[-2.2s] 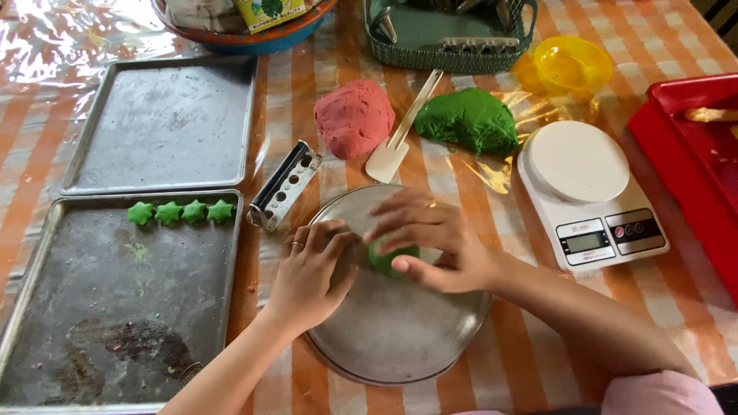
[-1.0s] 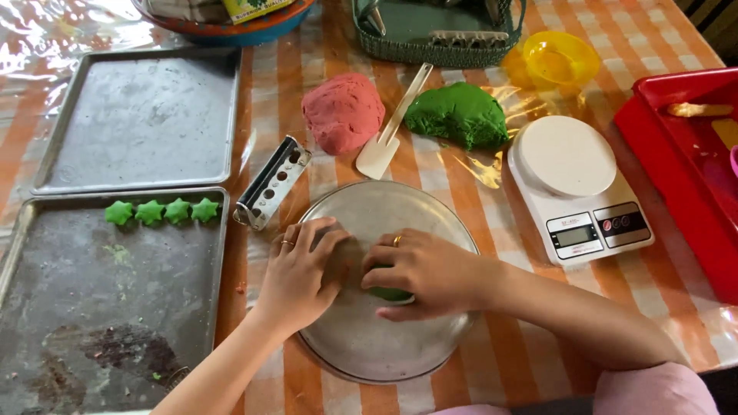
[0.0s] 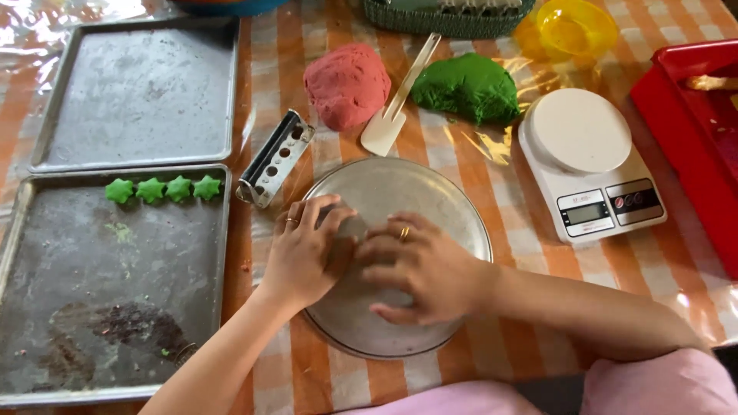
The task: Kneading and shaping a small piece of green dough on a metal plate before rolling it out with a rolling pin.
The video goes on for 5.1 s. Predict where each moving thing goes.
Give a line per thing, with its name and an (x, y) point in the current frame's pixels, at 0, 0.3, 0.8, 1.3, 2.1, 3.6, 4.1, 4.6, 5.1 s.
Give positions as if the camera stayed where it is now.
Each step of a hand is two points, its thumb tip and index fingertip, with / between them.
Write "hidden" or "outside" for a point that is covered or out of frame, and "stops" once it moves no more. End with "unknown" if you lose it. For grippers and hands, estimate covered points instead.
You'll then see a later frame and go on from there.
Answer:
small piece of green dough: (415, 242) (420, 245) (425, 269) (377, 234) (380, 249) (363, 252) (344, 236) (350, 255) (350, 265)
left hand: (350, 240)/(350, 213) (350, 243)/(350, 213) (349, 251)/(353, 215) (350, 247)/(351, 214) (358, 252)/(353, 199) (381, 279)/(374, 217) (372, 265)/(333, 210) (360, 283)/(364, 225) (349, 297)/(365, 236)
right hand: (365, 309)/(366, 280) (394, 240)/(374, 225) (400, 281)/(395, 270) (360, 223)/(350, 195) (389, 259)/(358, 235) (372, 247)/(377, 248) (378, 230)/(377, 224) (368, 257)/(371, 251) (374, 269)/(369, 253)

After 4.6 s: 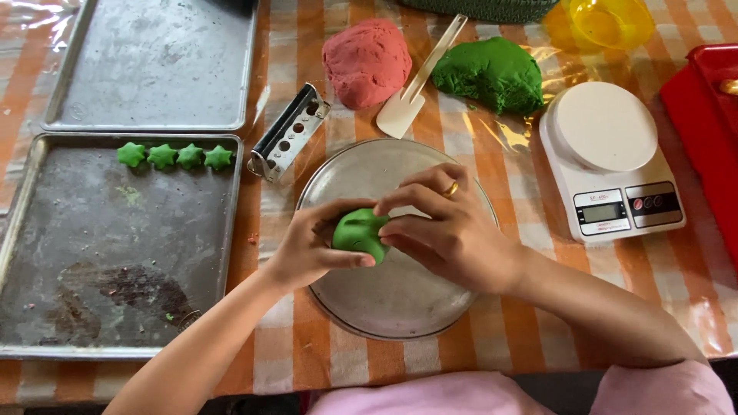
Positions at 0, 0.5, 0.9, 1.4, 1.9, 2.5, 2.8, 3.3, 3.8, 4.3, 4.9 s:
small piece of green dough: (361, 236) (360, 246) (365, 248) (370, 241) (362, 237) (341, 227) (348, 213) (367, 240) (353, 235) (354, 238) (360, 242)
left hand: (369, 265)/(376, 208) (357, 278)/(377, 219) (368, 280)/(384, 223) (388, 273)/(386, 227) (362, 265)/(366, 185) (357, 240)/(357, 205) (314, 200)/(357, 183) (358, 273)/(365, 182) (380, 269)/(369, 205) (380, 267)/(372, 214) (380, 275)/(377, 220)
right hand: (380, 240)/(383, 233) (385, 251)/(381, 234) (384, 252)/(380, 242) (371, 262)/(376, 246) (363, 272)/(352, 202) (368, 245)/(361, 199) (359, 289)/(352, 215) (376, 286)/(361, 211) (377, 250)/(375, 227) (368, 250)/(366, 238) (361, 260)/(363, 250)

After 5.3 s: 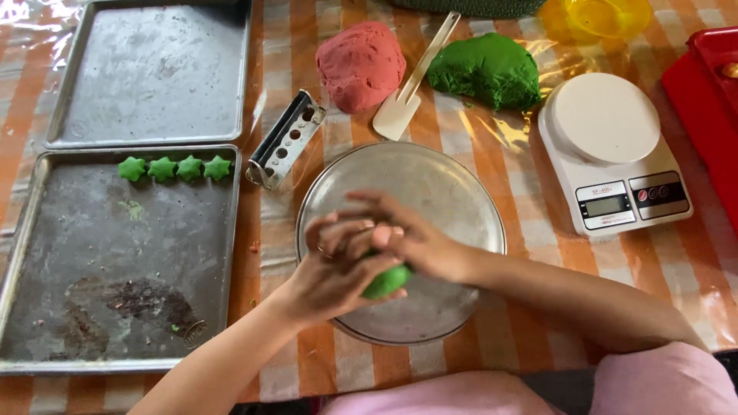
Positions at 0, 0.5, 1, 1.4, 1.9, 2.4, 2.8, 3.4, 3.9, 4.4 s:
small piece of green dough: (386, 279) (384, 262) (381, 245) (379, 232) (387, 225) (401, 193) (410, 233) (445, 233) (416, 283) (386, 221)
left hand: (404, 283)/(397, 255) (377, 285)/(360, 188) (389, 288)/(354, 185) (395, 283)/(350, 188) (396, 284)/(348, 185) (401, 276)/(350, 182) (403, 275)/(352, 181) (400, 268)/(350, 179) (408, 285)/(350, 180) (406, 286)/(359, 189)
right hand: (371, 236)/(345, 194) (383, 233)/(382, 228) (360, 269)/(353, 241) (351, 224)/(355, 210) (370, 203)/(364, 200) (381, 205)/(383, 172) (406, 246)/(399, 223) (454, 269)/(428, 210) (404, 304)/(371, 271) (355, 202)/(327, 166)

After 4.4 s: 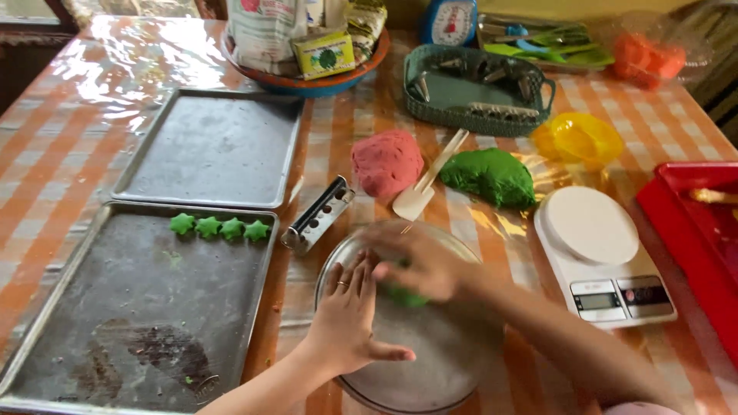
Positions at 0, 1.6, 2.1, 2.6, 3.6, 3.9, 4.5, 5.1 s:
small piece of green dough: (404, 290) (408, 297) (408, 297) (408, 297) (408, 297) (403, 300) (404, 302) (406, 307)
steel rolling pin: hidden hidden hidden hidden (416, 293) (403, 291) (405, 300) (408, 316)
left hand: (413, 358)/(377, 261) (379, 332)/(365, 245) (384, 331)/(383, 266) (410, 341)/(409, 334) (376, 311)/(329, 289) (359, 308)/(321, 292) (350, 306)/(330, 307) (362, 370)/(341, 308)
right hand: (380, 271)/(354, 238) (478, 309)/(474, 235) unknown

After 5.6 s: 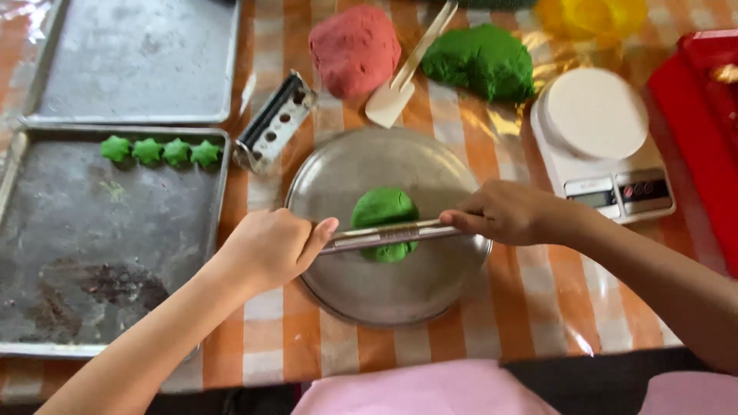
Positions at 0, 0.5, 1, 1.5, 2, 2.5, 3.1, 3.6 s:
small piece of green dough: (384, 224) (386, 227) (387, 225) (386, 226) (381, 210) (383, 189) (380, 168) (380, 153)
steel rolling pin: (386, 235) (396, 249) (399, 269) (404, 268) (382, 202) (375, 176) (378, 157) (380, 141)
round metal plate: (387, 226) (387, 226) (387, 226) (387, 226) (384, 206) (387, 195) stops
left hand: (331, 224)/(287, 259) (345, 270)/(310, 265) (366, 342)/(333, 267) (307, 291)/(326, 272) (334, 193)/(318, 197) (308, 158)/(302, 156) (309, 128)/(300, 139) (314, 108)/(301, 144)
right hand: (441, 210)/(492, 228) (451, 248)/(483, 230) (466, 289)/(467, 238) (492, 252)/(482, 241) (423, 190)/(432, 145) (407, 154)/(436, 128) (414, 125)/(436, 125) (430, 90)/(439, 124)

